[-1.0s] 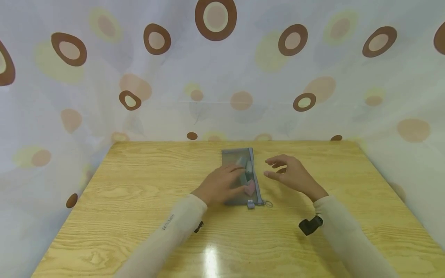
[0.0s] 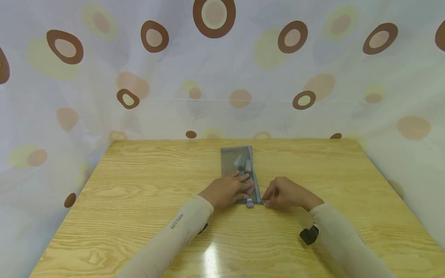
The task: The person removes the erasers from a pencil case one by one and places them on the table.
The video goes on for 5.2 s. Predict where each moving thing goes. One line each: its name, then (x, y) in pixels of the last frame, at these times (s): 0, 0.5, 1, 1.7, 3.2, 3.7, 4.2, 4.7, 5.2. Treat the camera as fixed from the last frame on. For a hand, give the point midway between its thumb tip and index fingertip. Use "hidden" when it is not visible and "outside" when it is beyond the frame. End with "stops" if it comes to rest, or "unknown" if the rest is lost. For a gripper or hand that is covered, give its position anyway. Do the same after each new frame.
left hand: (255, 188) (254, 183) (254, 183) (254, 183) (255, 178) stops
right hand: (267, 201) (268, 199) (267, 195) (270, 190) (267, 186) (267, 184) (267, 180) (268, 178) (266, 176)

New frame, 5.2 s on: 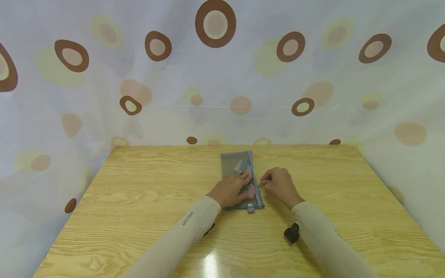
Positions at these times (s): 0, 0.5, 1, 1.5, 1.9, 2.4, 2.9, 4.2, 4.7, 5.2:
right hand: (266, 180) (265, 180) (265, 180) (266, 178) (265, 176) (264, 178) (263, 174) (262, 171) stops

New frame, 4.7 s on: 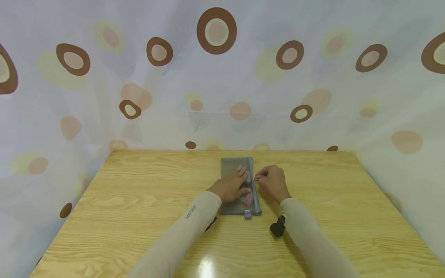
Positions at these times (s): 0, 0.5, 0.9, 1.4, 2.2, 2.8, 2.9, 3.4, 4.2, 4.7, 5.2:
right hand: (262, 175) (261, 174) (260, 174) (260, 173) (260, 170) (259, 169) (260, 169) (261, 170) (261, 167) stops

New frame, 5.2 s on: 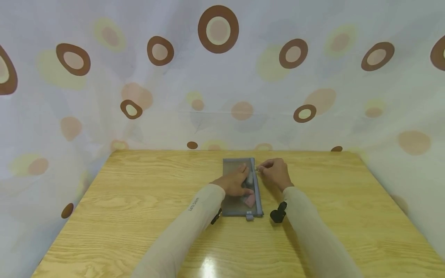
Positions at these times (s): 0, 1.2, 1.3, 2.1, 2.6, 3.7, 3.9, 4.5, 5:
right hand: (262, 166) (263, 165) (263, 164) (262, 162) (261, 162) (261, 161) (261, 160) stops

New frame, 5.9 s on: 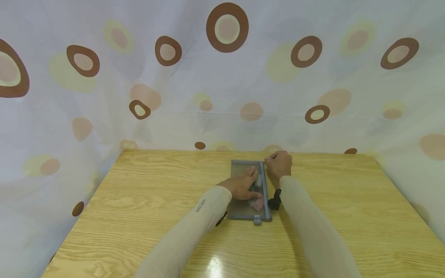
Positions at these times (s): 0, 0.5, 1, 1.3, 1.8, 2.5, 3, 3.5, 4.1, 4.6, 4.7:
right hand: (270, 158) (272, 159) (279, 150) (281, 151) (285, 158) (283, 161) (280, 163) (272, 177) (270, 186) (271, 188) (272, 189)

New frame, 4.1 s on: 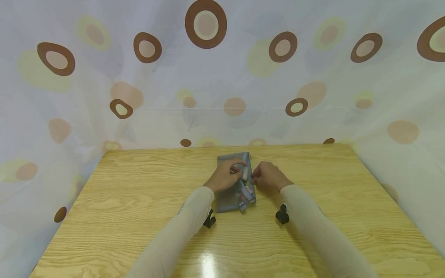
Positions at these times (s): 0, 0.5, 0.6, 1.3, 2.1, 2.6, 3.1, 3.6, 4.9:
left hand: (248, 167) (242, 166) (241, 166) (235, 168) (228, 174) stops

